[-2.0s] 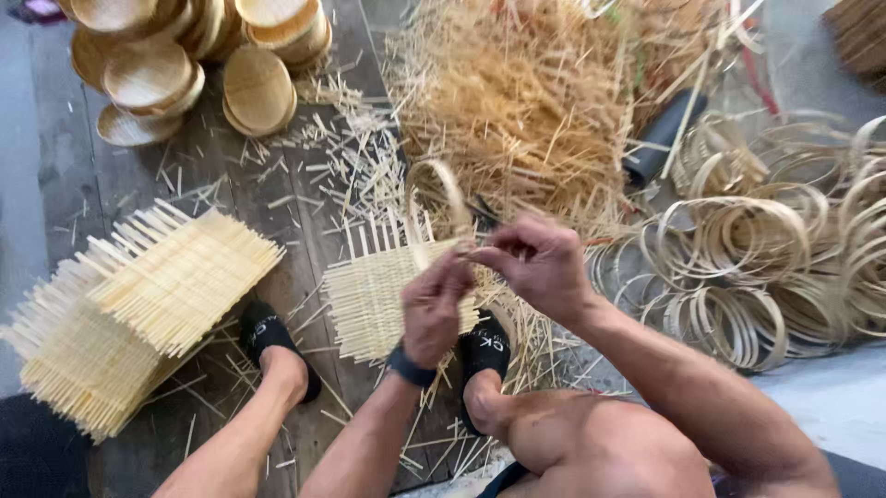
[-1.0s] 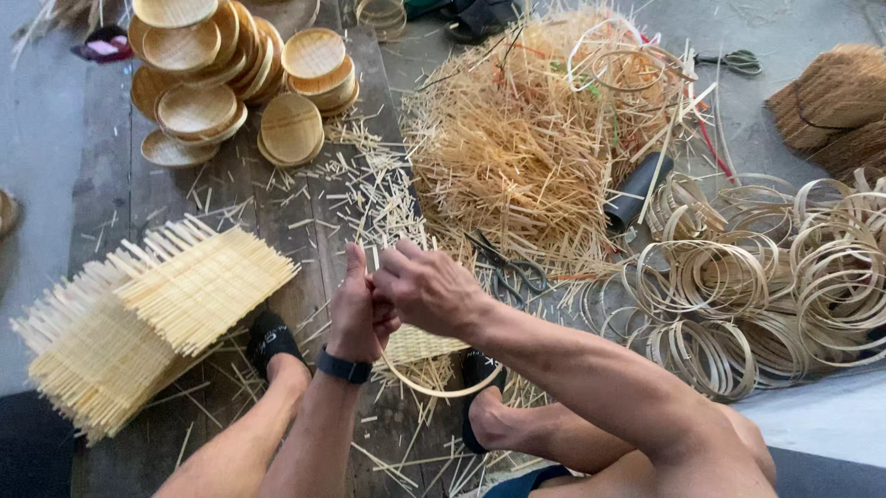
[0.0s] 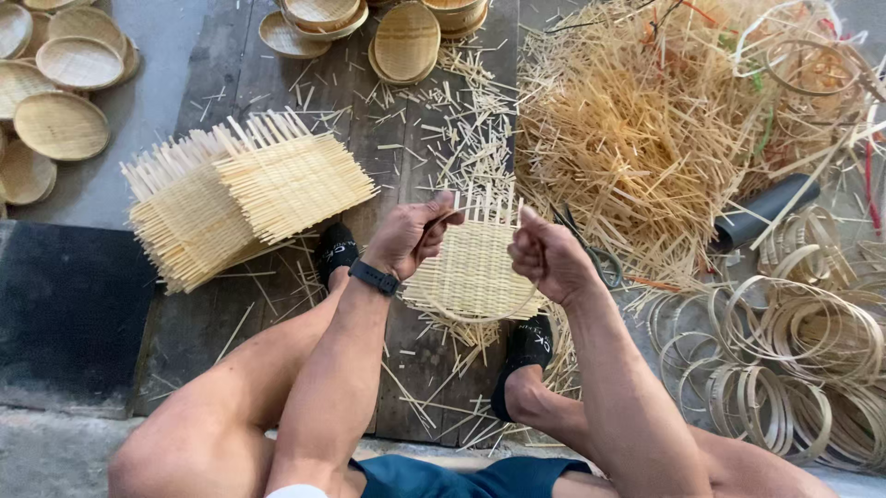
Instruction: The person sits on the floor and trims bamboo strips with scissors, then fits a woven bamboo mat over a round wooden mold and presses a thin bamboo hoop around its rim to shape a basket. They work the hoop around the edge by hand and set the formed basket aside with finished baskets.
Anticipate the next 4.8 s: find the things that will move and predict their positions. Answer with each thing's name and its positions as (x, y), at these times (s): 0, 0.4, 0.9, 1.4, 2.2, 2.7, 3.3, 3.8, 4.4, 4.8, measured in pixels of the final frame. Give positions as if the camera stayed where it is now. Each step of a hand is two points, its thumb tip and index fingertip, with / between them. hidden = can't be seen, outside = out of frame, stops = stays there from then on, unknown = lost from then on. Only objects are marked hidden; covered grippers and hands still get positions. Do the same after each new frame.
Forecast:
thin bamboo hoop: (473, 266) (476, 266) (473, 280) (466, 290) (452, 282) (450, 291) (467, 311) (456, 309) (441, 314) (454, 263)
woven bamboo mat: (473, 267) (473, 267) (473, 267) (473, 267) (473, 267) (471, 266) (491, 253) (494, 252) (480, 265) (524, 244)
left hand: (444, 198)/(452, 223) (426, 197)/(423, 222) (433, 263)/(431, 262) (427, 281)/(420, 276) (414, 270)/(410, 264) (419, 275)/(414, 269) (454, 272)/(457, 271) (445, 266)/(449, 265) (443, 261)/(441, 265) (453, 288)/(462, 274)
right hand: (530, 208)/(536, 240) (539, 209)/(522, 236) (516, 274)/(520, 270) (510, 285)/(512, 280) (488, 270)/(493, 267) (487, 281)/(487, 274) (431, 362)/(441, 308) (433, 346)/(430, 306) (453, 268)/(452, 265) (606, 266)/(621, 273)

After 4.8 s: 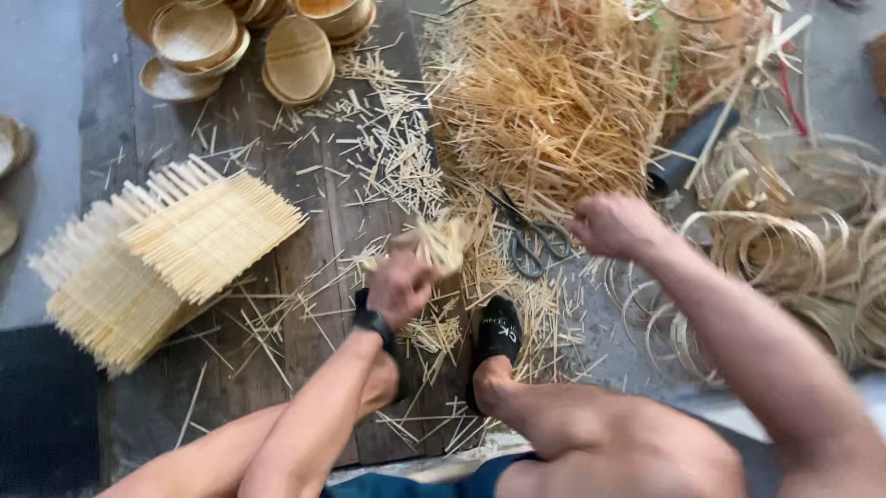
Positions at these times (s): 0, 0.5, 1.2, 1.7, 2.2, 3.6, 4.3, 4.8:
thin bamboo hoop: (422, 260) (427, 312) (429, 307) (435, 303) (444, 314) (430, 321) stops
woven bamboo mat: (426, 252) (427, 278) (419, 275) (421, 276) (435, 286) (429, 286) (427, 282) (428, 279)
large metal scissors: (529, 234) (534, 254) (526, 296) (509, 301) (512, 291) (487, 294) (487, 286) (490, 293)
left hand: (428, 285)/(433, 269) (457, 340)/(424, 288) (449, 342)/(418, 280) (450, 335)/(423, 277) (443, 353)/(443, 290) (418, 344)/(439, 296) (437, 351)/(425, 291) (454, 346)/(440, 289)
right hand: (569, 228)/(586, 231) (538, 295)/(563, 263) (523, 330)/(542, 336) (514, 332)/(530, 328) (521, 314)/(544, 294) (503, 306)/(519, 288) (505, 304)/(514, 281) (511, 307)/(521, 283)

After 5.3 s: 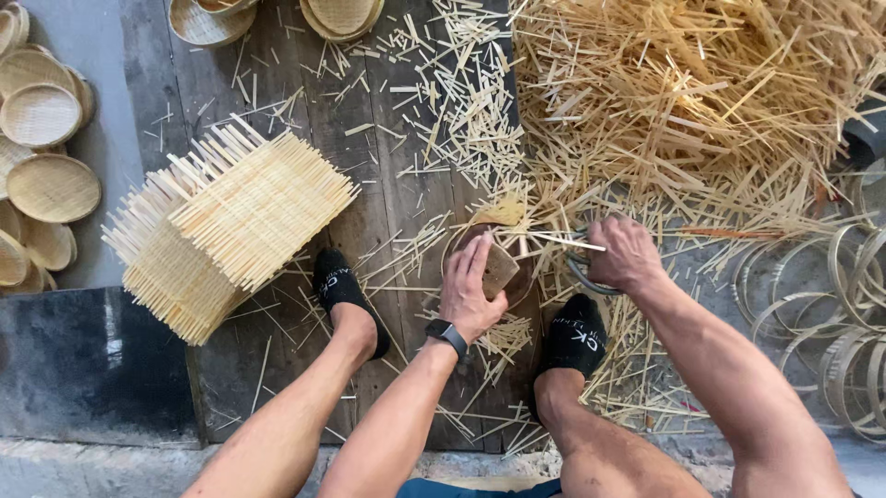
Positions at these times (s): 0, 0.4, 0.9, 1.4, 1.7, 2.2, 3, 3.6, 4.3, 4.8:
thin bamboo hoop: (489, 267) (490, 269) (492, 269) (490, 274) (501, 281) (500, 276) (499, 266) (520, 251) hidden hidden
woven bamboo mat: (491, 260) (492, 265) (492, 269) (490, 274) (501, 281) (500, 276) (499, 266) (520, 251) hidden hidden
round wooden mold: (490, 267) (492, 271) (494, 272) (490, 278) (500, 287) (500, 279) (499, 266) (534, 271) (576, 278) (518, 257)
large metal scissors: (570, 248) (557, 241) (564, 242) (646, 213) stops
left hand: (501, 292)/(484, 232) (490, 302)/(505, 245) (481, 303)/(523, 265) (472, 234)/(469, 233) (498, 244)/(489, 236) (460, 266)/(454, 261) (486, 300)/(488, 296) (509, 251)/(506, 236) (427, 87)/(448, 102) (488, 234)/(474, 223)
right hand: (596, 244)/(604, 232) (580, 254)/(597, 227) (594, 246)/(605, 235) (599, 262)/(607, 250) (531, 269)/(537, 268) (541, 282)/(541, 281) (535, 281)/(530, 289) (531, 265)/(542, 252) (595, 275)/(588, 257) (550, 255)/(546, 258)

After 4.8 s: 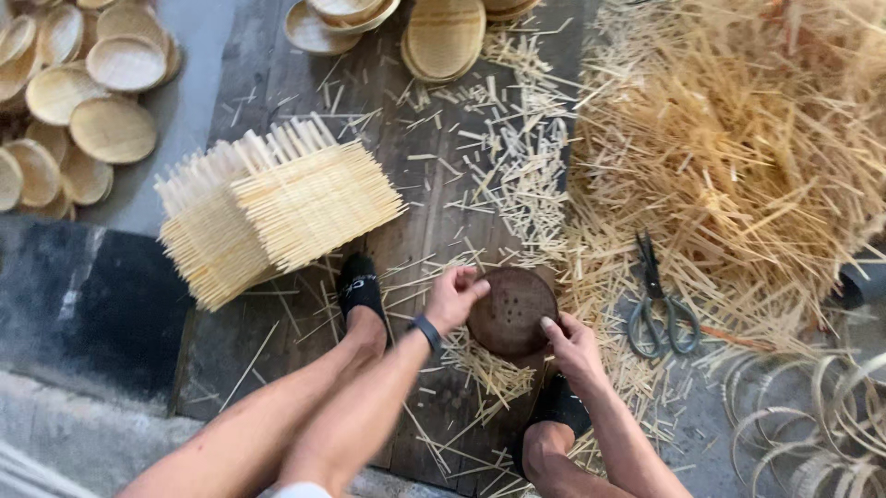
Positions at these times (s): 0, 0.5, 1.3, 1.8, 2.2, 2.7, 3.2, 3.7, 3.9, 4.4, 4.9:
woven bamboo mat: (318, 202) (319, 194) (426, 273) (351, 245) stops
woven bamboo mat: hidden hidden (512, 301) (509, 303) (509, 306) (510, 308) (489, 298) (504, 306) stops
thin bamboo hoop: hidden hidden hidden hidden hidden hidden hidden (693, 357) (669, 373) (635, 293) (594, 343)
left hand: (489, 283)/(477, 270) (357, 227)/(343, 207) (484, 339)/(485, 315) (448, 298)/(420, 267) (455, 306)/(450, 294) (479, 344)/(462, 352) (436, 334)/(439, 334) (481, 388)/(478, 385) (487, 374)/(486, 375) (567, 239)/(588, 245) (539, 197)/(574, 277)
right hand: (543, 319)/(537, 321) (568, 327)/(555, 334) (543, 319)/(551, 305) (551, 327)/(558, 311) (548, 330)/(555, 315) (529, 319)/(537, 306) (534, 306)/(557, 301) (662, 371)/(658, 366) (684, 378)/(677, 373) (719, 325)/(699, 315) (575, 278)/(574, 266)

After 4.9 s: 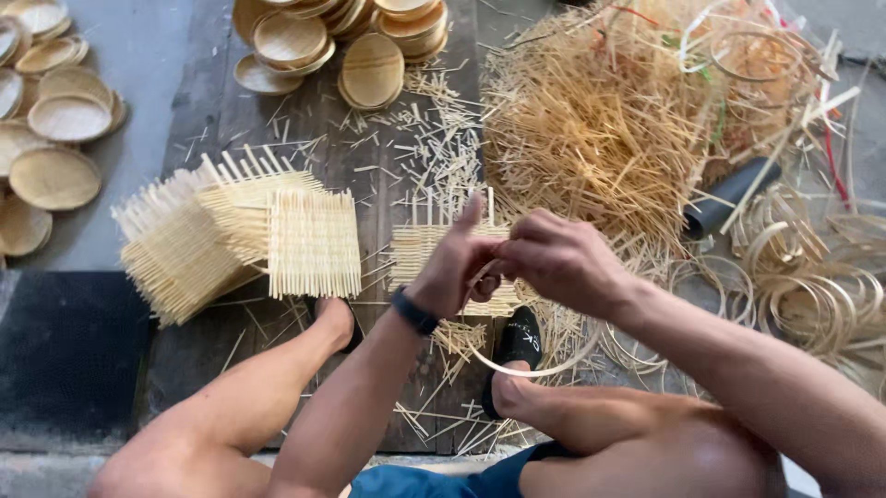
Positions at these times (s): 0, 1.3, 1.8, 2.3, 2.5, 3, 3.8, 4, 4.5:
woven bamboo mat: (436, 263) (436, 263) (436, 263) (436, 263) (436, 263) (436, 263) (463, 260) (462, 251) (456, 285)
thin bamboo hoop: (533, 315) (465, 278) (463, 297) (453, 296) (462, 290) (475, 290) (481, 314) (486, 323) (485, 342)
left hand: (467, 203)/(508, 265) (421, 221)/(429, 240) (423, 293)/(418, 281) (412, 287)/(407, 282) (424, 283)/(417, 277) (435, 283)/(430, 282) (474, 268)/(475, 265) (472, 290)/(472, 286) (480, 290)/(476, 299)
right hand: (507, 261)/(504, 251) (523, 246)/(513, 254) (501, 285)/(507, 276) (494, 288)/(499, 284) (501, 282)/(506, 277) (512, 285)/(518, 279) (462, 367)/(453, 303) (459, 361)/(451, 316) (492, 294)/(489, 292)

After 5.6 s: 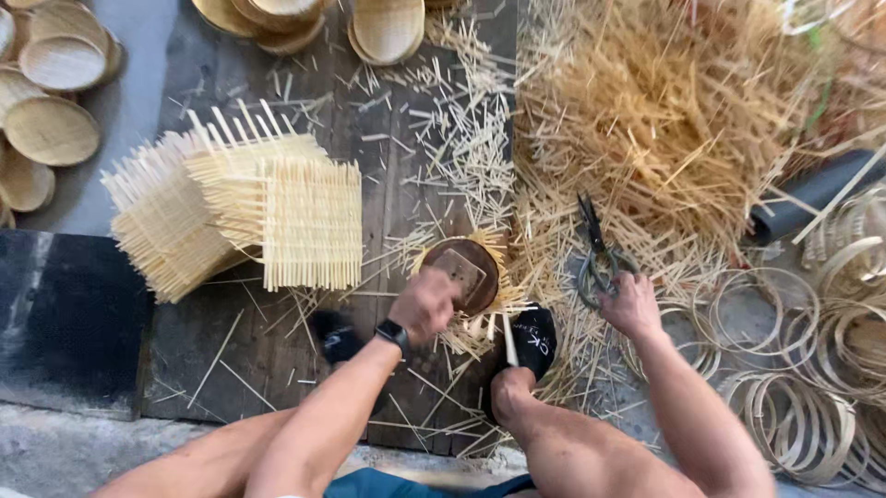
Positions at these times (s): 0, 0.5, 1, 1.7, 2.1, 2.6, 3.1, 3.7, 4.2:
round wooden mold: (460, 275) (466, 295) (460, 290) (481, 290) (502, 290) (484, 314) (422, 294) (440, 289) (452, 293)
large metal scissors: (599, 256) (589, 307) (517, 325) (552, 300) (569, 288) (531, 289) (499, 278) (524, 281) (521, 285)
woven bamboo mat: (468, 278) (471, 291) (458, 284) (474, 288) (491, 287) (474, 308) (435, 281) (446, 268) (458, 272)
thin bamboo hoop: (460, 275) (464, 296) (460, 290) (479, 289) (500, 288) (462, 290) (423, 291) (440, 286) (452, 290)
left hand: (453, 300)/(460, 289) (486, 323)/(485, 284) (483, 320)/(465, 273) (495, 320)/(479, 267) (507, 316)/(507, 261) (457, 326)/(492, 287) (430, 319)/(416, 264) (463, 318)/(426, 263) (462, 319)/(457, 270)
right hand: (596, 288)/(616, 271) (576, 344)/(582, 329) (501, 343)/(510, 367) (570, 317)/(587, 304) (587, 308)/(604, 291) (550, 322)/(559, 295) (485, 291)/(519, 282) (529, 309)/(543, 290) (545, 301)/(559, 283)

